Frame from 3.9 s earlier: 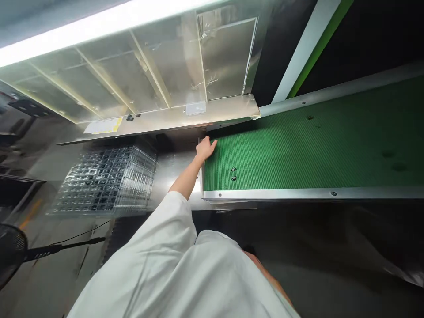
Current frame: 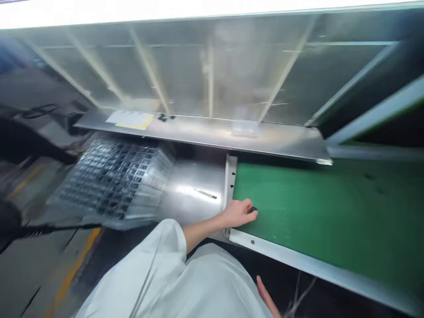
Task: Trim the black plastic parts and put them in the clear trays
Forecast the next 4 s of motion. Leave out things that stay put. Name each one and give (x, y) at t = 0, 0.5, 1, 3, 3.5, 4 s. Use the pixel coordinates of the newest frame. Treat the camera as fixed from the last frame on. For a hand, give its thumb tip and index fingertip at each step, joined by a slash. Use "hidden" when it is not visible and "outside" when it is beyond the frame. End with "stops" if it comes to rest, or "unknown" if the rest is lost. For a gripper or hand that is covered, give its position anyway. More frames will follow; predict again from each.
small black plastic parts: (252, 209) (238, 241) (223, 262) (116, 245) (119, 242) hidden
left hand: (255, 213)/(248, 213) (245, 249)/(236, 241) (228, 269)/(220, 264) (116, 249)/(117, 243) (119, 244)/(119, 241) (126, 243)/(129, 241)

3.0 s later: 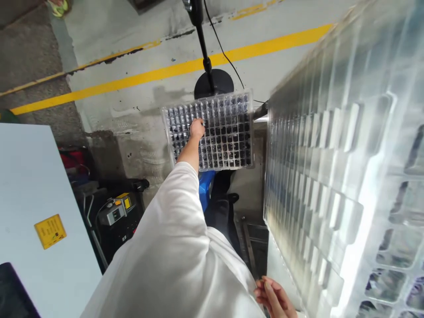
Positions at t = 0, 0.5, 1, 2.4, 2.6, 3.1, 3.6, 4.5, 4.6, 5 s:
slim utility knife: hidden hidden hidden (341, 285) (327, 272) outside outside outside outside outside
left hand: (200, 128)/(204, 123) (205, 127)/(206, 122) (217, 159)/(220, 161) outside outside outside outside outside unknown

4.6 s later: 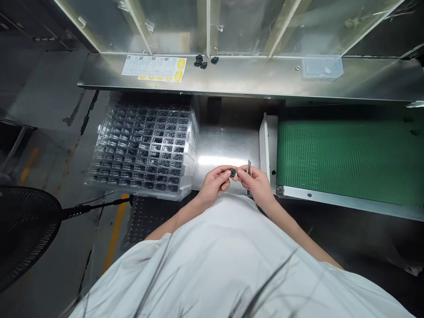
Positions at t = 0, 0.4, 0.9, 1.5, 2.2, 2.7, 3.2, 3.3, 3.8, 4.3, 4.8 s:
slim utility knife: (249, 174) (242, 170) (242, 172) (240, 172) (241, 174) (249, 171) (253, 169) (258, 165) (234, 178) (250, 172) (248, 167)
small black plastic parts: (233, 172) (234, 167) (235, 167) (235, 166) (236, 167) (236, 168) (232, 170) (229, 170) (223, 166) (234, 170) (233, 173)
left hand: (233, 171)/(236, 169) (234, 165)/(236, 163) (235, 166)/(236, 164) (236, 164)/(237, 163) (235, 165)/(237, 164) (237, 167)/(238, 166) (234, 165)/(234, 166) (231, 164)/(231, 165) (223, 163)/(224, 163) (227, 169)/(228, 167) (236, 168)/(237, 167)
right hand: (238, 169)/(237, 174) (245, 173)/(242, 178) (241, 172)/(244, 181) (241, 171)/(244, 180) (240, 172)/(243, 180) (239, 169)/(240, 173) (246, 166)/(245, 172) (250, 164)/(246, 167) (228, 177)/(224, 173) (238, 167)/(238, 171) (234, 167)/(235, 171)

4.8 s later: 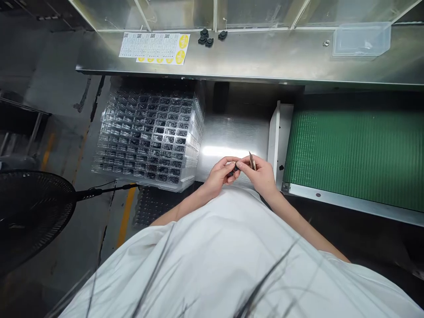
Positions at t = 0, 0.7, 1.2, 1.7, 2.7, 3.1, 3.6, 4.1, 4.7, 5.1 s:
slim utility knife: (252, 163) (255, 166) (243, 162) (240, 166) (240, 163) (241, 163) (242, 160) (252, 165) (243, 162) (217, 175)
small black plastic parts: (235, 168) (237, 164) (234, 160) (234, 160) (235, 159) (235, 158) (236, 158) (239, 165) hidden hidden
left hand: (239, 163)/(240, 161) (239, 165)/(242, 160) (237, 160)/(238, 156) (236, 161)/(238, 157) (236, 160)/(238, 156) (236, 159)/(239, 155) (238, 159)/(240, 155) (244, 160)/(247, 163) (197, 143)/(201, 157) (150, 130)/(152, 132)
right hand: (237, 162)/(238, 166) (241, 164)/(239, 159) (249, 163)/(241, 166) (243, 167)/(241, 172) (243, 165)/(240, 169) (243, 163)/(241, 168) (246, 163)/(243, 168) (240, 163)/(242, 168) (234, 164)/(234, 167) (211, 175)/(210, 177)

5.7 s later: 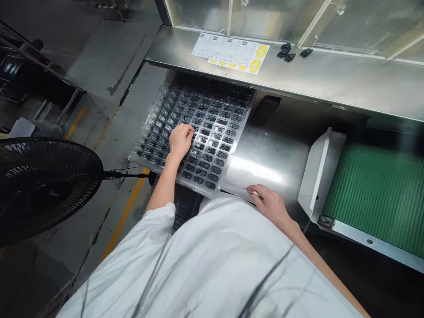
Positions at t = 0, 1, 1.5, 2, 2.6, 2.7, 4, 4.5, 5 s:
slim utility knife: (255, 193) outside outside outside outside outside (298, 200) (321, 200) (322, 200)
small black plastic part: hidden hidden outside outside hidden hidden (269, 197) (286, 194) (287, 196)
left hand: (190, 134)/(193, 134) (291, 181)/(291, 180) (322, 203)/(320, 204) (307, 192)/(303, 193) (295, 196)/(292, 198) (295, 196)/(292, 199) (281, 190)/(277, 196) (305, 196)/(296, 195) (312, 201)/(302, 197)
right hand: (252, 192)/(246, 192) outside outside outside outside outside (280, 199)/(280, 199) (302, 200)/(298, 195) (310, 199)/(301, 194)

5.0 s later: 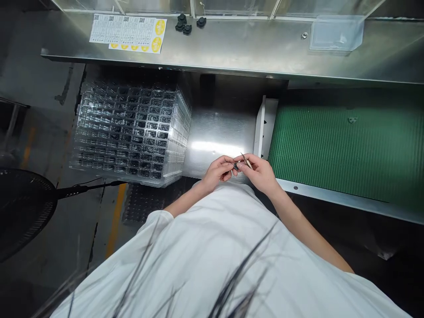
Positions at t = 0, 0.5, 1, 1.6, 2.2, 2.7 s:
slim utility knife: (247, 163) (247, 170) (240, 160) (244, 160) (234, 166) (240, 167)
small black plastic part: (236, 166) (233, 164) (228, 165) (228, 162) (228, 162) (228, 167)
left hand: (236, 165)/(234, 164) (232, 168)/(234, 164) (225, 166)/(226, 163) (224, 165)/(226, 159) stops
right hand: (237, 164)/(234, 161) (232, 164)/(237, 166) (225, 162)/(229, 163) (232, 160)/(231, 160) (234, 164)/(232, 170) (227, 166)/(228, 167)

